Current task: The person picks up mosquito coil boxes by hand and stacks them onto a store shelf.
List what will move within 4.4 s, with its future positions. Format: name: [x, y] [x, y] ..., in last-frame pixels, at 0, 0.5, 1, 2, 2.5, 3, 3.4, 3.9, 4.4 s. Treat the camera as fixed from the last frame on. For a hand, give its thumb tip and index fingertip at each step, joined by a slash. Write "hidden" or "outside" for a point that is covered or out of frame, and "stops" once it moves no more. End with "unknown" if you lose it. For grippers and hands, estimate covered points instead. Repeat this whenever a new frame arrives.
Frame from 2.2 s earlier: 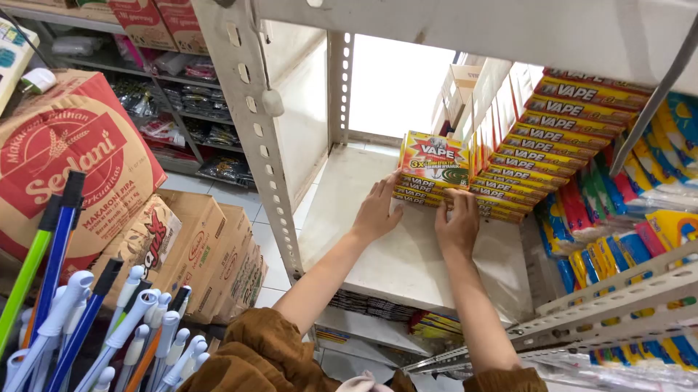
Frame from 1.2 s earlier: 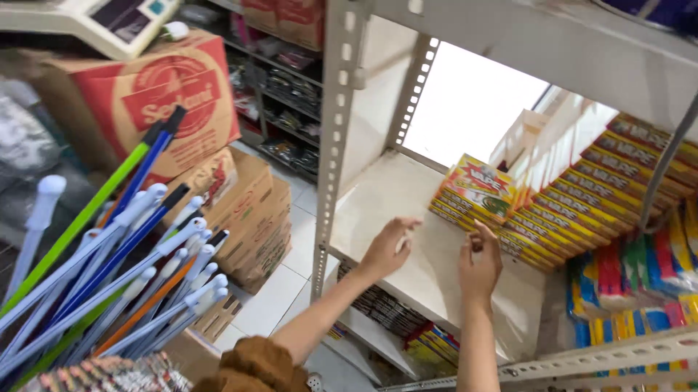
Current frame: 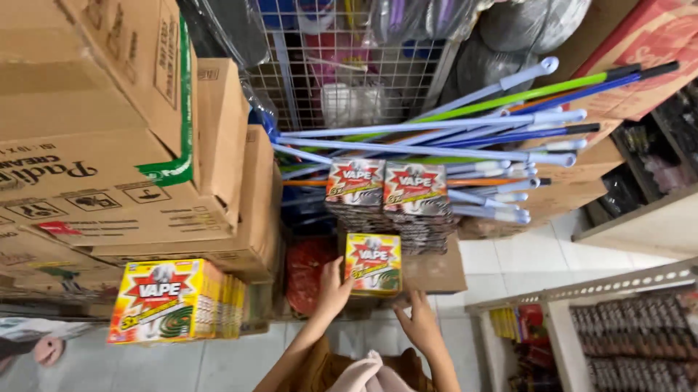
yellow VAPE mosquito coil box: [373, 262] [362, 261] [375, 261] [594, 381] outside outside outside outside outside
left hand: [353, 272]/[340, 253] [343, 275]/[339, 262] [352, 277]/[355, 252] [541, 370]/[547, 340] outside outside outside outside [512, 326]/[515, 313]
right hand: [396, 302]/[407, 277] [380, 291]/[391, 292] [391, 302]/[415, 287] outside outside outside outside outside [569, 331]/[565, 318]

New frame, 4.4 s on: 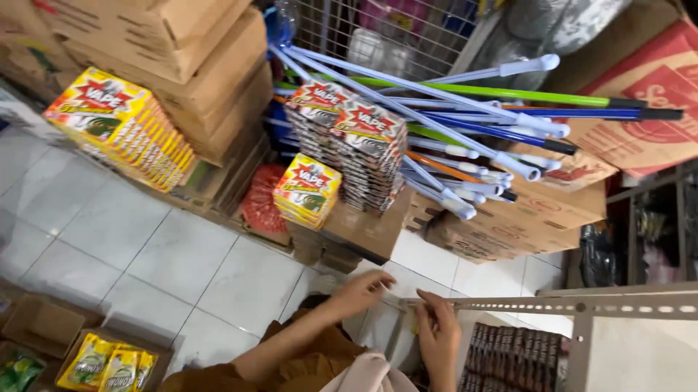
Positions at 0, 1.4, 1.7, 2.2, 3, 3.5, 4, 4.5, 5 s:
yellow VAPE mosquito coil box: [306, 186] [309, 201] [319, 187] [368, 236] outside outside outside outside outside
left hand: [384, 291]/[394, 282] [293, 202]/[291, 193] [297, 209]/[306, 185] [337, 253]/[355, 223] [528, 380]/[566, 353] outside outside outside outside
right hand: [420, 304]/[422, 292] [322, 224]/[330, 229] [319, 214]/[341, 208] [391, 238]/[433, 234] outside outside outside outside outside

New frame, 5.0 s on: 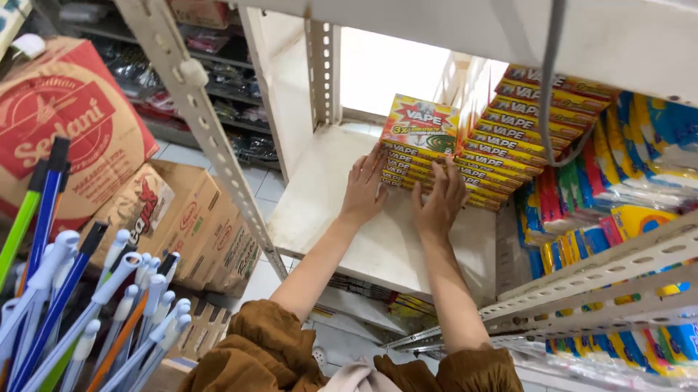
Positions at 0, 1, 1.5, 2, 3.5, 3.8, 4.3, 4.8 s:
yellow VAPE mosquito coil box: outside outside outside outside [311, 364] [375, 289] [435, 126] [423, 124]
left hand: [381, 190]/[383, 154] outside outside outside outside/[295, 364] [347, 326]/[331, 273] [407, 151]/[396, 116] [394, 167]/[385, 142]
right hand: [418, 185]/[435, 166] outside outside outside [346, 366]/[346, 324] [397, 340]/[410, 308] [448, 170]/[458, 152] [436, 176]/[448, 161]

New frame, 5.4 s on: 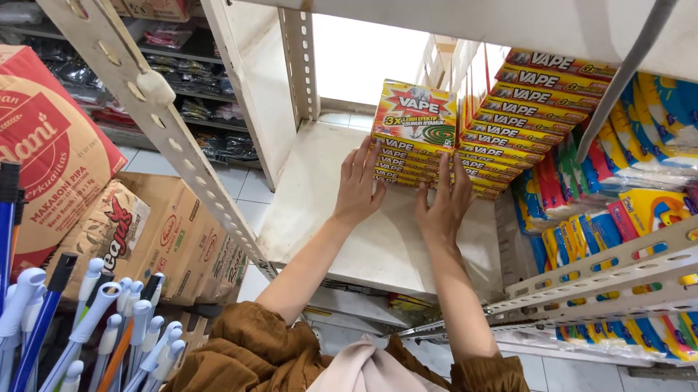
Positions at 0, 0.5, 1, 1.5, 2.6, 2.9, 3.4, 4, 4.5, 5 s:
left hand: [379, 182]/[375, 145] [379, 185]/[377, 144] [380, 180]/[386, 145] [379, 182]/[387, 145] outside outside outside outside outside outside
right hand: [423, 185]/[446, 157] [421, 186]/[449, 154] [422, 186]/[443, 156] [419, 191]/[434, 156] [314, 373]/[303, 373] outside outside outside outside outside

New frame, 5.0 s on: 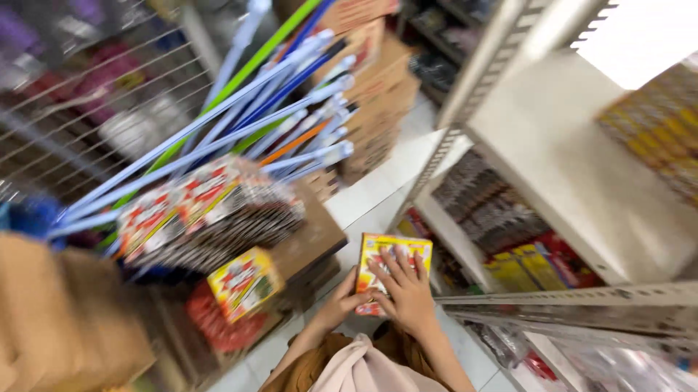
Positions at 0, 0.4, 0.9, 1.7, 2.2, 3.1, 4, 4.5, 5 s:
yellow VAPE mosquito coil box: [393, 275] [501, 256] [593, 199] outside outside outside stops
yellow VAPE mosquito coil box: [245, 283] [245, 283] [245, 283] [245, 283] [245, 283] [245, 283] [245, 283] [249, 280] [267, 301]
left hand: [369, 293]/[371, 265] [471, 266]/[468, 236] [560, 203]/[559, 164] outside [677, 74]/outside [464, 178]/[472, 153] [255, 301]/[227, 293] [238, 299]/[232, 291] [240, 306]/[246, 304]
right hand: [373, 290]/[372, 258] [544, 290]/[566, 260] [586, 244]/[632, 227] outside outside [577, 116]/[631, 96] [297, 270]/[294, 248] [251, 300]/[265, 271] [274, 298]/[286, 289]

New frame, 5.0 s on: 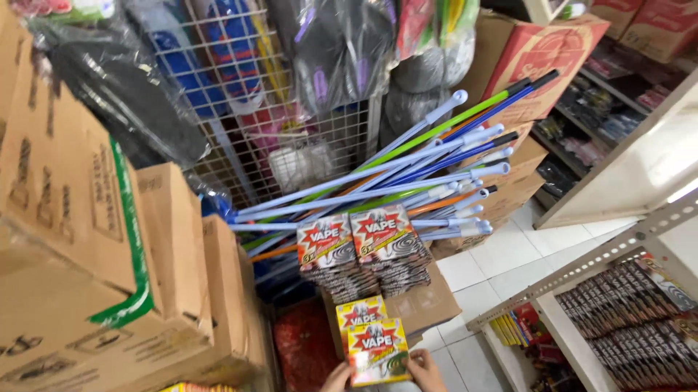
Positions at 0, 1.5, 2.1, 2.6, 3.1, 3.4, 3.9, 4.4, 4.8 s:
yellow VAPE mosquito coil box: [377, 352] outside outside outside outside outside outside outside hidden
left hand: [361, 348]/[362, 348] [667, 370]/[657, 346] outside outside outside outside outside [558, 352]/[553, 324] [398, 360]/[381, 344]
right hand: [395, 351]/[403, 346] outside outside outside outside outside outside outside [528, 359]/[521, 346]

